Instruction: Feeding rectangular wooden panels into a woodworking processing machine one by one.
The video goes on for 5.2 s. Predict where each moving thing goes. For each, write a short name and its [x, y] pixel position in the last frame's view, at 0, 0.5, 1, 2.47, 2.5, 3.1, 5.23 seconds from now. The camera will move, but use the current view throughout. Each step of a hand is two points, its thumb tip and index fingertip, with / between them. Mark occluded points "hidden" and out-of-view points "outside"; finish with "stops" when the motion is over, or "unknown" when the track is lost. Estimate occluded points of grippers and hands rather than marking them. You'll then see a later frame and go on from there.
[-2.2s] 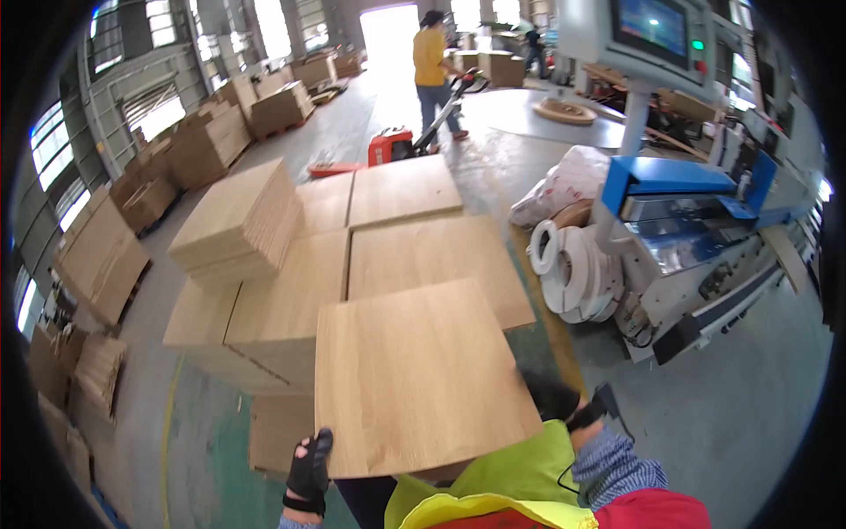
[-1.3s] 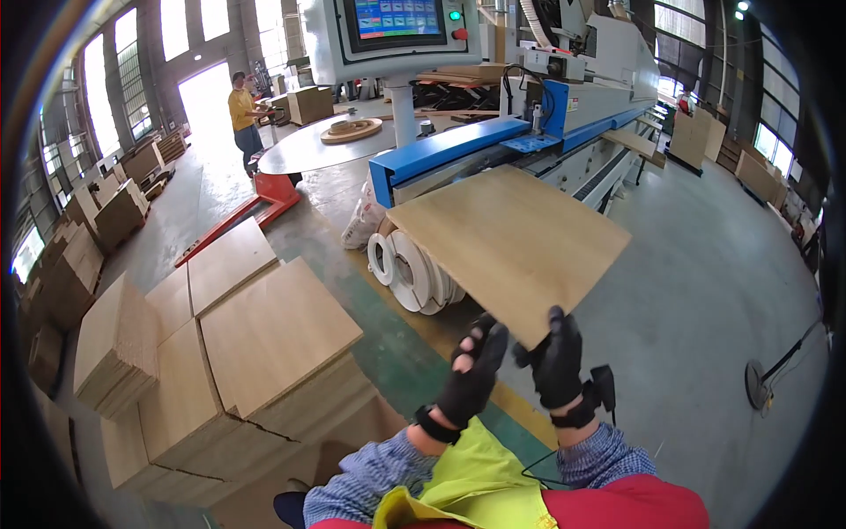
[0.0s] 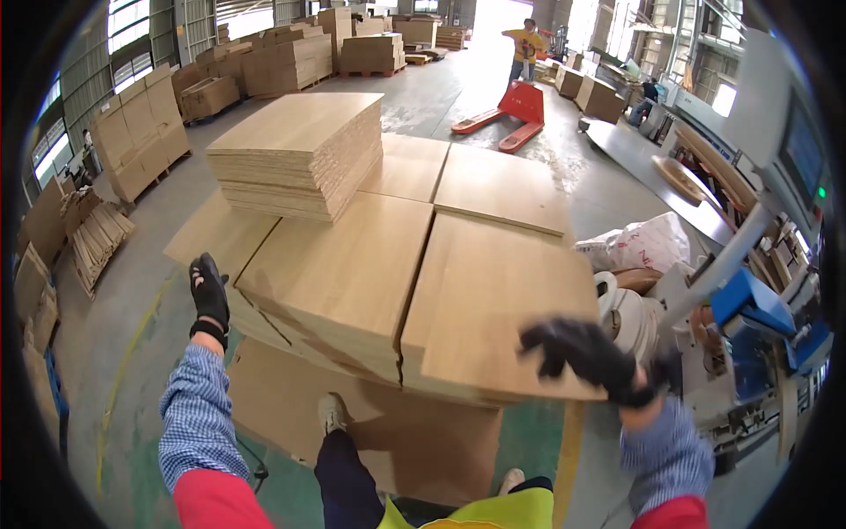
small stack of wooden panels: [299, 149] [299, 149] [301, 139] hidden hidden hidden [358, 243]
left hand: [200, 257]/[209, 257] [184, 227]/[191, 213] [203, 189]/[219, 193] unknown
right hand: [553, 341]/[532, 339] [382, 153]/[383, 155] [382, 128]/[385, 131] [606, 328]/[607, 341] [607, 323]/[607, 338] [598, 331]/[599, 334] unknown

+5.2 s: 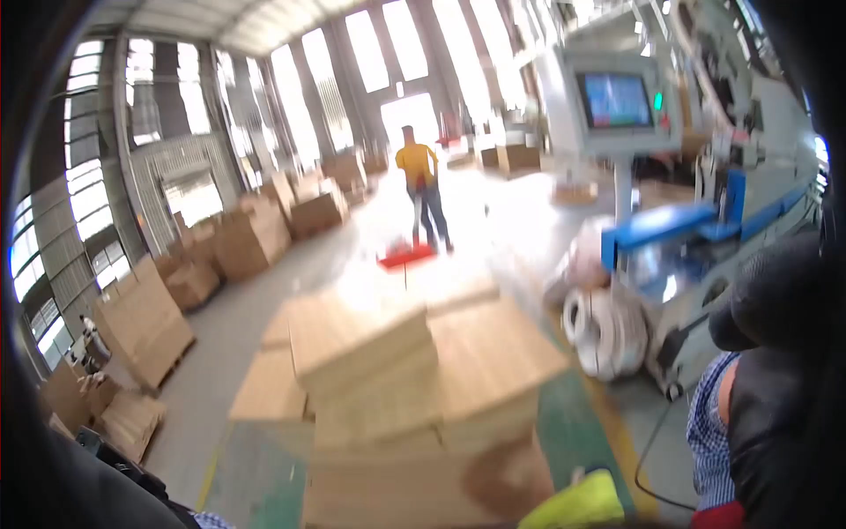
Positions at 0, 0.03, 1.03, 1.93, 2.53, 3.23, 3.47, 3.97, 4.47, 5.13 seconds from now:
left hand: [97, 361]/[67, 316] [80, 354]/[43, 309] [377, 507]/[390, 506] [357, 418]/[371, 420] [365, 423]/[372, 425] [358, 421]/[363, 427] [384, 422]/[368, 409] [386, 409]/[376, 416] [386, 412]/[389, 407] [379, 413]/[375, 418]
right hand: [764, 380]/[773, 239] [780, 373]/[791, 220] [586, 351]/[587, 353] [557, 357]/[562, 362] [520, 393]/[536, 364] [521, 409]/[532, 376] [506, 400]/[516, 367] [518, 389]/[516, 377] [498, 343]/[492, 325] [552, 352]/[556, 358]

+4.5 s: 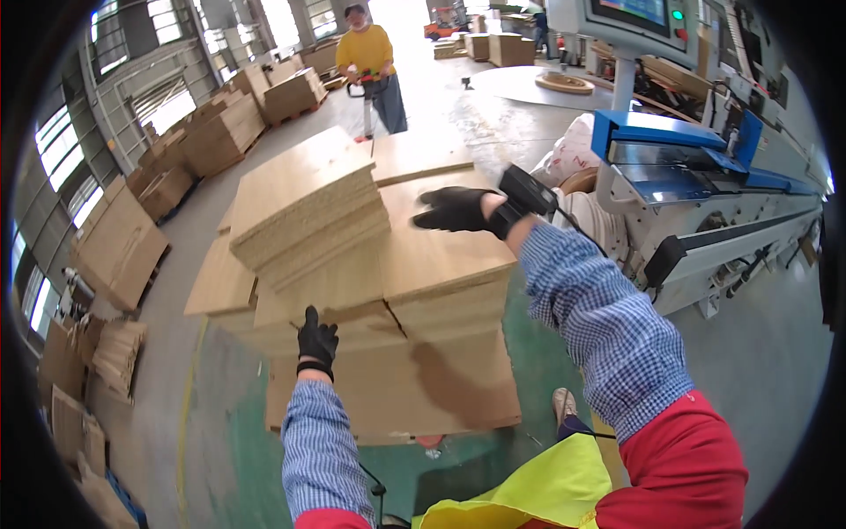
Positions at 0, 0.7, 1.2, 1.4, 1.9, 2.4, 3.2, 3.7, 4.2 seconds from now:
left hand: [354, 295]/[358, 290] [346, 296]/[343, 303] [354, 296]/[353, 303] [330, 319]/[329, 322] [334, 341]/[329, 340] [340, 339]/[339, 337] [330, 365]/[325, 370] [324, 361]/[313, 369] [330, 364]/[323, 369]
right hand: [477, 221]/[472, 199] [540, 244]/[544, 253] [563, 263]/[567, 269] [546, 275]/[550, 279] [548, 290]/[549, 298] [564, 294]/[558, 299] [565, 323]/[565, 332] [557, 321]/[556, 327] [566, 327]/[565, 334]

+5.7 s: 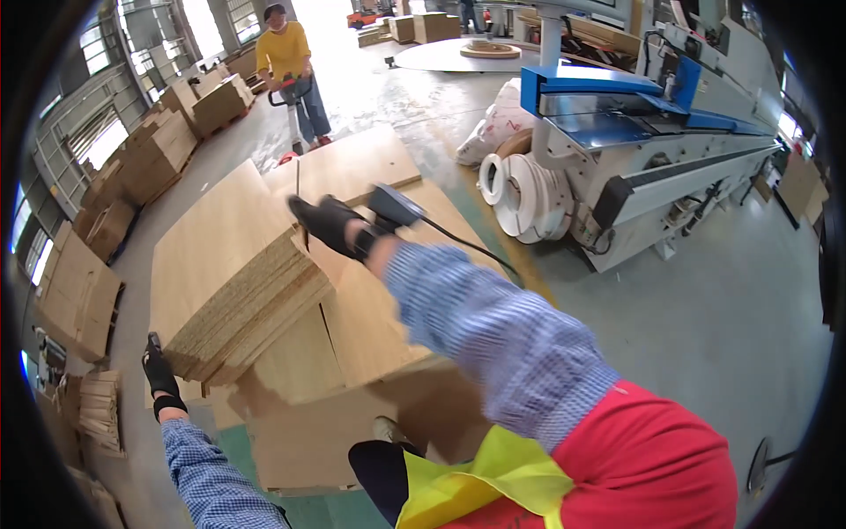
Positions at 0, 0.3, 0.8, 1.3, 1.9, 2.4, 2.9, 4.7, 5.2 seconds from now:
wooden panel: [222, 251] [219, 274] [724, 484] [752, 214] [675, 154] [696, 155] [696, 155] [696, 155] hidden
wooden panel: hidden hidden hidden hidden hidden [214, 249] [236, 299] [677, 148] [713, 161]
wooden panel: hidden hidden hidden hidden hidden hidden hidden [257, 259] [275, 308]
left hand: [148, 344]/[151, 336] [169, 359]/[165, 347] [389, 414]/[390, 376] [604, 274]/[605, 264] [177, 325]/[176, 307] [167, 333]/[157, 334] [192, 395]/[182, 381] [247, 366]/[196, 334] [255, 442]/[226, 408]
right hand: [299, 220]/[308, 217] [306, 229]/[312, 248] [713, 284]/[688, 290] [655, 252]/[629, 252] [701, 218]/[703, 207] [504, 186]/[483, 165] [361, 226]/[357, 240] [718, 210]/[708, 214] [503, 265]/[466, 290]

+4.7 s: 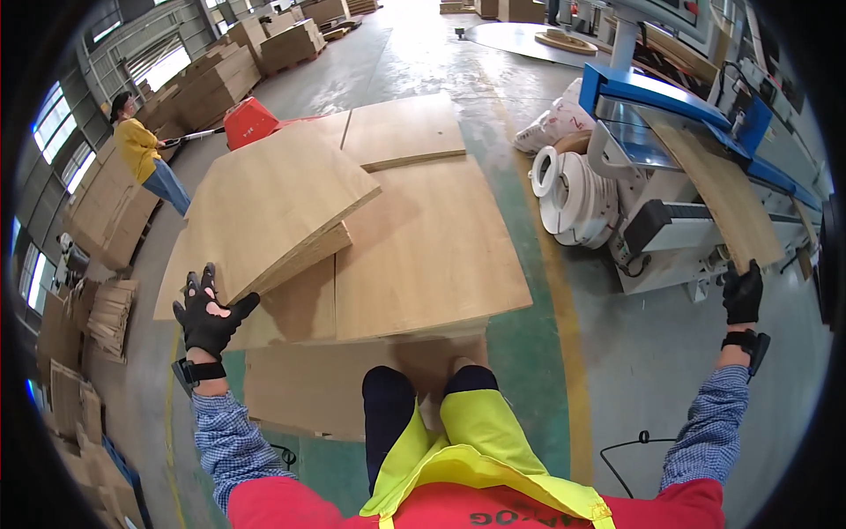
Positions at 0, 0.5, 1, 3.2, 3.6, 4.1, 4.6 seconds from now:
wooden panel: [720, 185] [750, 207] [750, 207] hidden hidden hidden hidden
wooden panel: [275, 205] [276, 252] [536, 338] [724, 191] stops
wooden panel: hidden hidden hidden [247, 195] [247, 222] [642, 383] [754, 226]
left hand: [249, 301]/[210, 263] [238, 371]/[219, 334] [338, 372]/[346, 355] [222, 290]/[201, 274] [180, 311]/[198, 309] [353, 319]/[358, 298] [622, 256]/[634, 232]
right hand: [749, 265]/[739, 265] [507, 259]/[467, 275] [642, 373]/[628, 349] [620, 179]/[632, 154] [341, 181]/[343, 195] [676, 326]/[652, 342] [683, 276]/[661, 267]

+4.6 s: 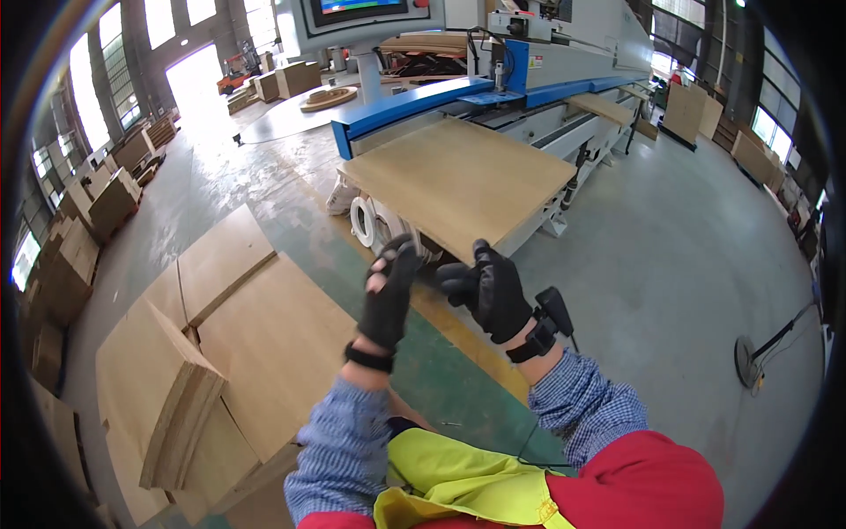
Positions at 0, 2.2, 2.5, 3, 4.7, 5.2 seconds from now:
wooden panel: [460, 179] [591, 113] [591, 113] [591, 113] hidden hidden
wooden panel: hidden [345, 345] [446, 202] [501, 143] [547, 129] [547, 129]
wooden panel: hidden hidden hidden hidden [308, 396] [434, 204]
left hand: [416, 266]/[415, 242] [280, 423]/[281, 406] [426, 270]/[428, 252] [167, 407]/[146, 396] [266, 513]/[250, 502] [406, 275]/[410, 256]
right hand: [480, 245]/[459, 251] [517, 288]/[502, 274] [512, 264]/[467, 272] [534, 197]/[518, 205] [426, 384]/[405, 370] [502, 258]/[464, 266]

